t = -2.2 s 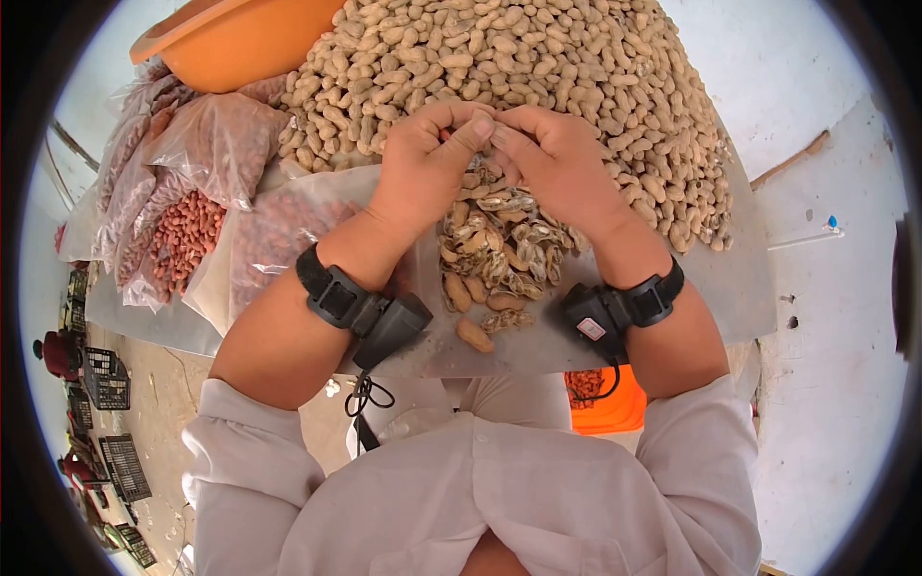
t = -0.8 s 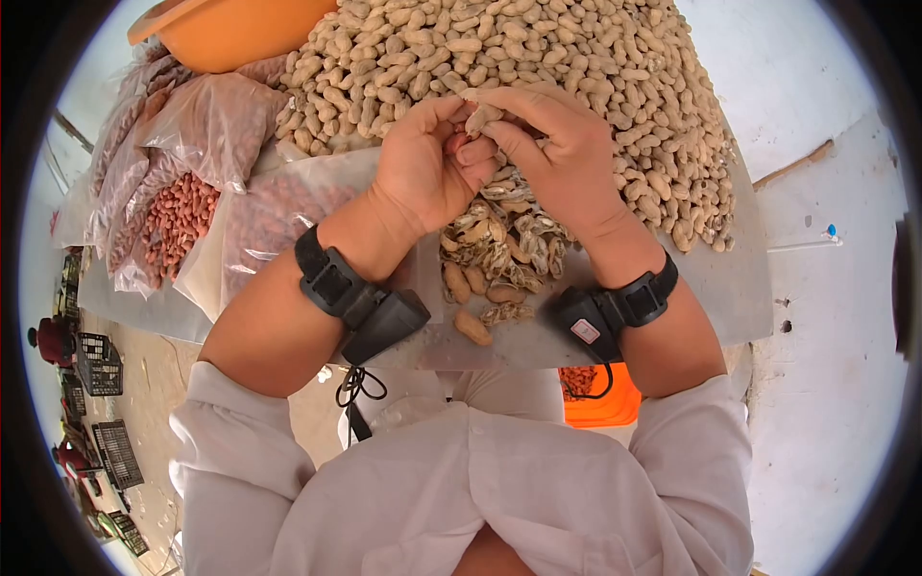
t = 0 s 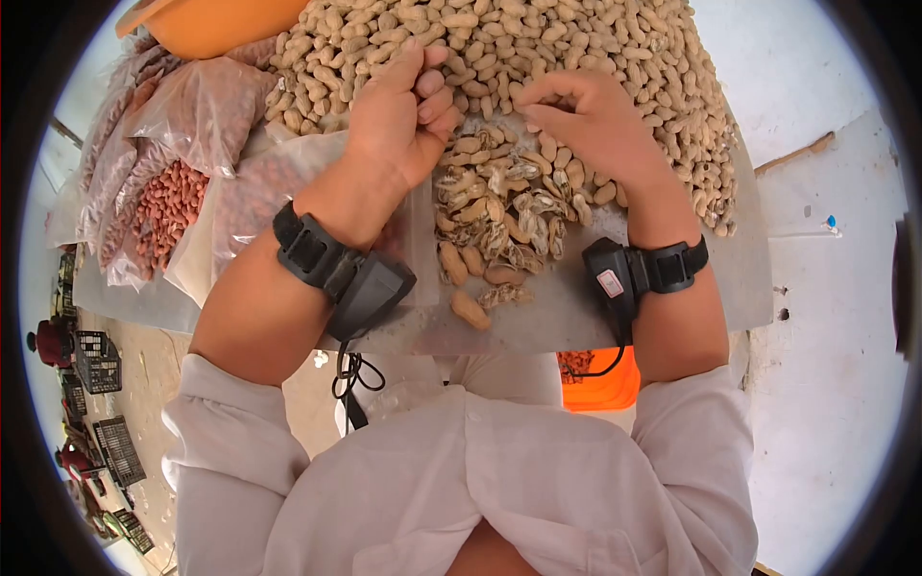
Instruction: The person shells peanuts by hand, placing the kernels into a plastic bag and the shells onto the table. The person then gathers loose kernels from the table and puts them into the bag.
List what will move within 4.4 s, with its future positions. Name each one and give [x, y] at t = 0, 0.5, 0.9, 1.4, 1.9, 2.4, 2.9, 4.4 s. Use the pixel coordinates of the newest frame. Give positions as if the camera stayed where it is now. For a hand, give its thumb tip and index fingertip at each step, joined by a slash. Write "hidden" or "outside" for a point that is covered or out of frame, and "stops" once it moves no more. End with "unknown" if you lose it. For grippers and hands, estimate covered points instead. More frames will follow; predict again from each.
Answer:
tan peanut pod: hidden hidden [513, 131] [527, 79] [502, 87] [509, 95] [496, 73] hidden
left hand: [413, 47]/[440, 55] [417, 47]/[449, 58] [420, 49]/[447, 59] [500, 85]/[509, 89] [498, 89]/[499, 79] [511, 104]/[506, 98] [482, 71]/[488, 81] [430, 49]/[448, 64]
right hand: [532, 113]/[525, 102] [517, 141]/[483, 130] [525, 143]/[506, 126] [519, 83]/[526, 76] [517, 80]/[505, 68] [516, 86]/[508, 84] [522, 73]/[511, 68] [528, 112]/[515, 99]

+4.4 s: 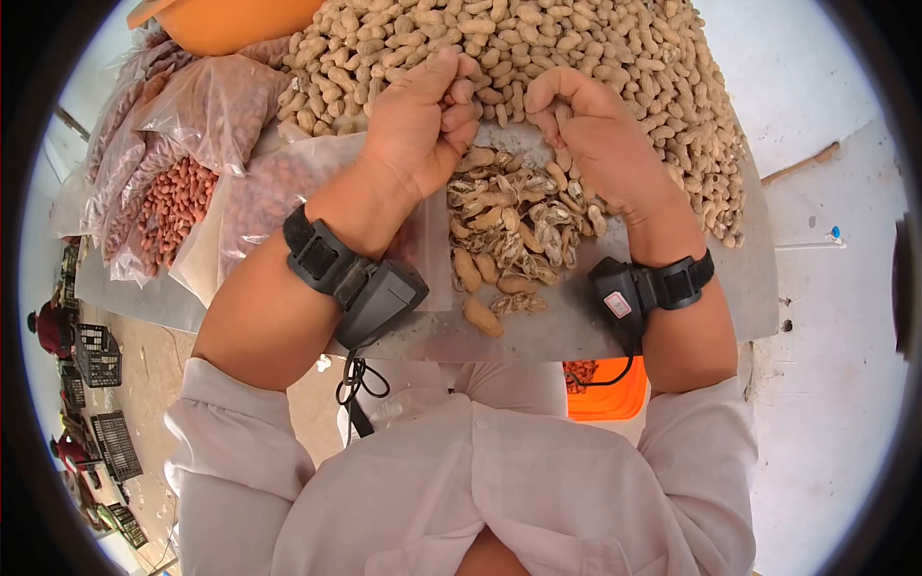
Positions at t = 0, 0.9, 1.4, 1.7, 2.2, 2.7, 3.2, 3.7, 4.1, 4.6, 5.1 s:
handful of red peanut kernels: hidden hidden [465, 103] [472, 103] [469, 109] [467, 115] [438, 98] [438, 98] [454, 100] [477, 104] [474, 102]
tan peanut pod: [560, 114] [520, 85] [518, 88] [515, 96] [520, 83] [506, 87] hidden hidden hidden hidden hidden
tan peanut pod: hidden hidden hidden hidden hidden hidden hidden hidden [538, 106] [529, 91] [518, 92]
left hand: [450, 53]/[467, 69] [510, 93]/[516, 86] [517, 95]/[518, 84] [509, 98]/[515, 93] [497, 84]/[513, 80] [479, 76]/[492, 89] [444, 54]/[467, 63] [447, 56]/[470, 64] [495, 79]/[507, 80] [527, 104]/[528, 98] [521, 102]/[520, 104]
right hand: [546, 119]/[534, 106] [539, 93]/[532, 79] [529, 89]/[519, 86] [524, 103]/[521, 105] [538, 81]/[520, 89] [530, 100]/[521, 83] [540, 157]/[526, 148] [537, 151]/[525, 142] [546, 113]/[536, 86] [538, 94]/[528, 83] [532, 91]/[517, 91]

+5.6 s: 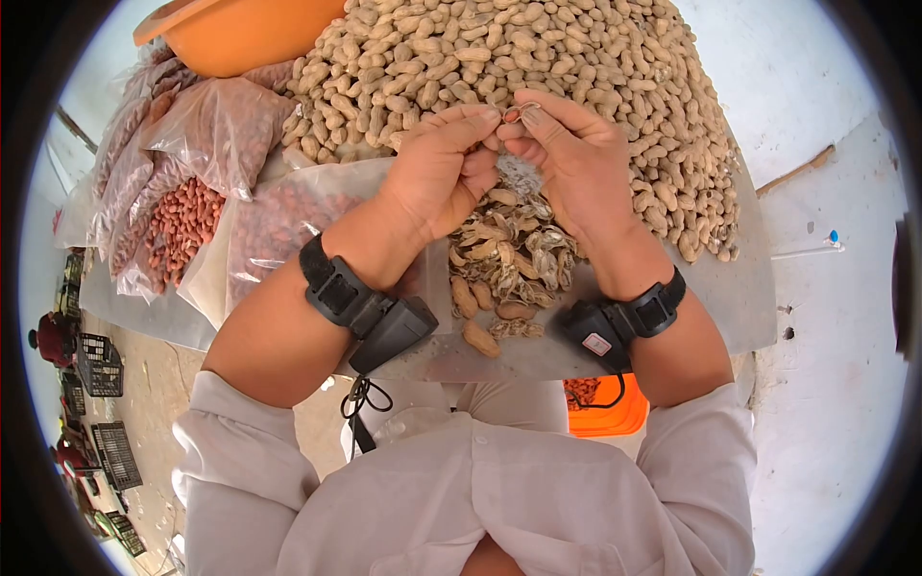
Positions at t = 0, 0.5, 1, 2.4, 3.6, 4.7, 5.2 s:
handful of red peanut kernels: [473, 142] [476, 151] hidden [465, 128] [462, 126] hidden [477, 153]
tan peanut pod: [514, 114] [498, 133] hidden hidden hidden hidden hidden
tan peanut pod: hidden hidden hidden [512, 124] [506, 113] [545, 101] [512, 129]
left hand: [486, 110]/[503, 120] [488, 118]/[488, 135] [509, 164]/[514, 166] [509, 124]/[511, 124] [504, 114]/[508, 124] [499, 115]/[518, 120] [479, 111]/[499, 134]
right hand: [533, 112]/[515, 99] [518, 137]/[508, 118] [562, 185]/[551, 171] [531, 133]/[520, 125] [516, 127]/[507, 128] [558, 109]/[551, 79] [527, 138]/[516, 121]

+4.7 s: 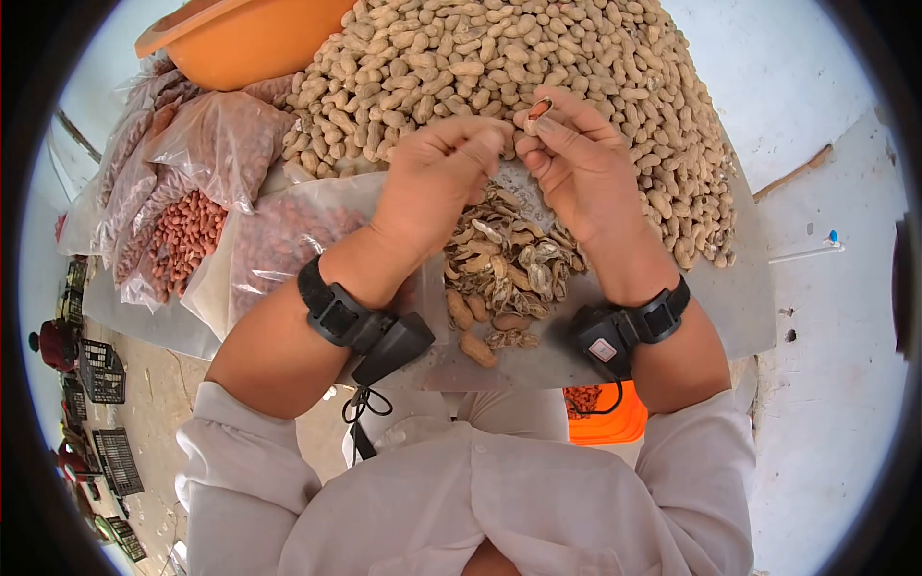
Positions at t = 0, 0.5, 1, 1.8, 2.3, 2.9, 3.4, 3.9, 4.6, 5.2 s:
handful of red peanut kernels: hidden [470, 168] [466, 160] [459, 147] hidden hidden [457, 147] hidden hidden hidden
tan peanut pod: [534, 115] [503, 143] [496, 134] [497, 129] [490, 131] [497, 128] [490, 135] [506, 135] hidden hidden
left hand: [490, 130]/[508, 134] [471, 126]/[491, 149] [489, 130]/[497, 142] [501, 129]/[497, 149] [487, 128]/[488, 149] [485, 126]/[490, 146] [493, 144]/[495, 162] [488, 132]/[494, 154] [503, 143]/[513, 135] [502, 149]/[509, 142]
right hand: [547, 122]/[541, 93] [518, 152]/[507, 136] [510, 147]/[504, 143] [521, 124]/[506, 126] [502, 145]/[495, 134] [509, 140]/[506, 135] [510, 145]/[500, 141] [525, 130]/[511, 130] [514, 141]/[508, 133] [517, 133]/[511, 137]

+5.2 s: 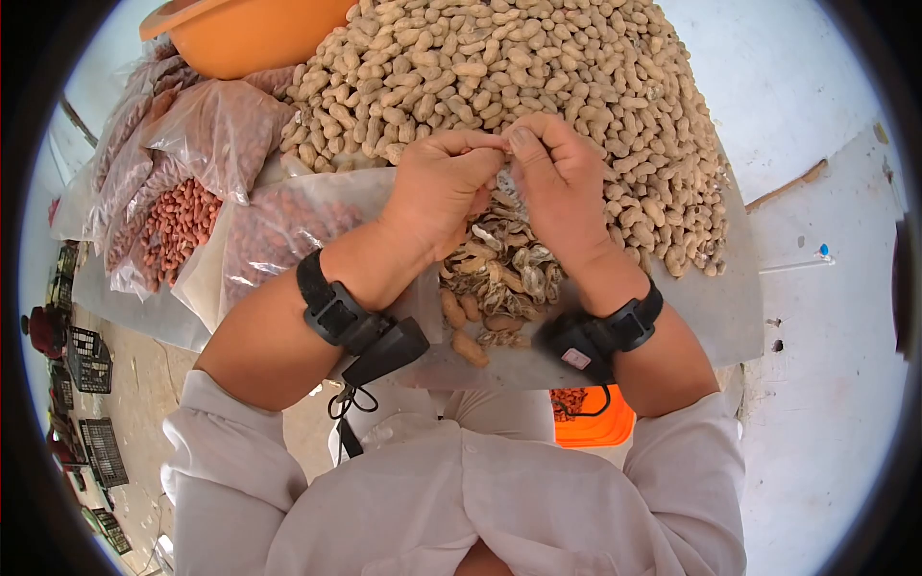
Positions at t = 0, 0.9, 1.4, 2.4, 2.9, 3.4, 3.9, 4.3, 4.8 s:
handful of red peanut kernels: hidden [476, 172] [473, 174] [471, 172] [439, 154] [453, 159] [463, 155] [472, 151] [475, 155]
tan peanut pod: hidden [511, 140] [518, 142] [513, 141] [537, 167] hidden hidden hidden hidden
left hand: [503, 151]/[509, 144] [491, 131]/[493, 148] [496, 139]/[499, 146] [485, 134]/[497, 152] [443, 103]/[464, 119] [461, 116]/[478, 124] [494, 139]/[503, 135] [512, 155]/[516, 148] [513, 163]/[509, 161]
right hand: [518, 136]/[511, 139] [516, 152]/[511, 129] [521, 156]/[516, 130] [521, 152]/[520, 132] [542, 170]/[536, 154] [543, 178]/[536, 172] [541, 133]/[524, 128] [530, 138]/[514, 126] [518, 143]/[510, 144]

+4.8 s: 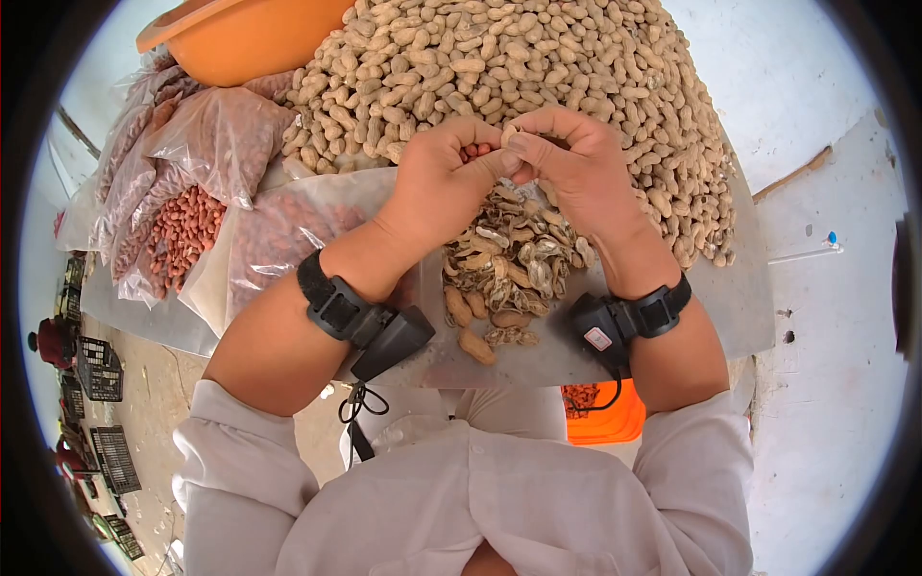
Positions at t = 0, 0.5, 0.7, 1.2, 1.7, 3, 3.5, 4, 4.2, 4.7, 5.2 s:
handful of red peanut kernels: [475, 150] [469, 144] [462, 138] [465, 160] [467, 170] hidden [459, 141] [476, 151] [472, 151] hidden hidden
tan peanut pod: [511, 138] [507, 128] [499, 121] [517, 125] [503, 143] hidden hidden hidden hidden hidden hidden
left hand: [514, 157]/[510, 155] [511, 143]/[505, 146] [502, 136]/[494, 141] [473, 117]/[478, 140] [477, 130]/[477, 154] [505, 144]/[513, 135] [501, 132]/[506, 134] [511, 151]/[506, 159] [512, 151]/[505, 163] [501, 128]/[503, 144] [500, 129]/[510, 141]
right hand: [518, 136]/[510, 137] [522, 128]/[509, 126] [529, 122]/[512, 123] [537, 120]/[518, 108] [513, 148]/[502, 127] [529, 140]/[524, 133] [515, 146]/[506, 125] [505, 163]/[498, 144] [506, 162]/[497, 141] [514, 139]/[508, 123] [525, 132]/[523, 123]

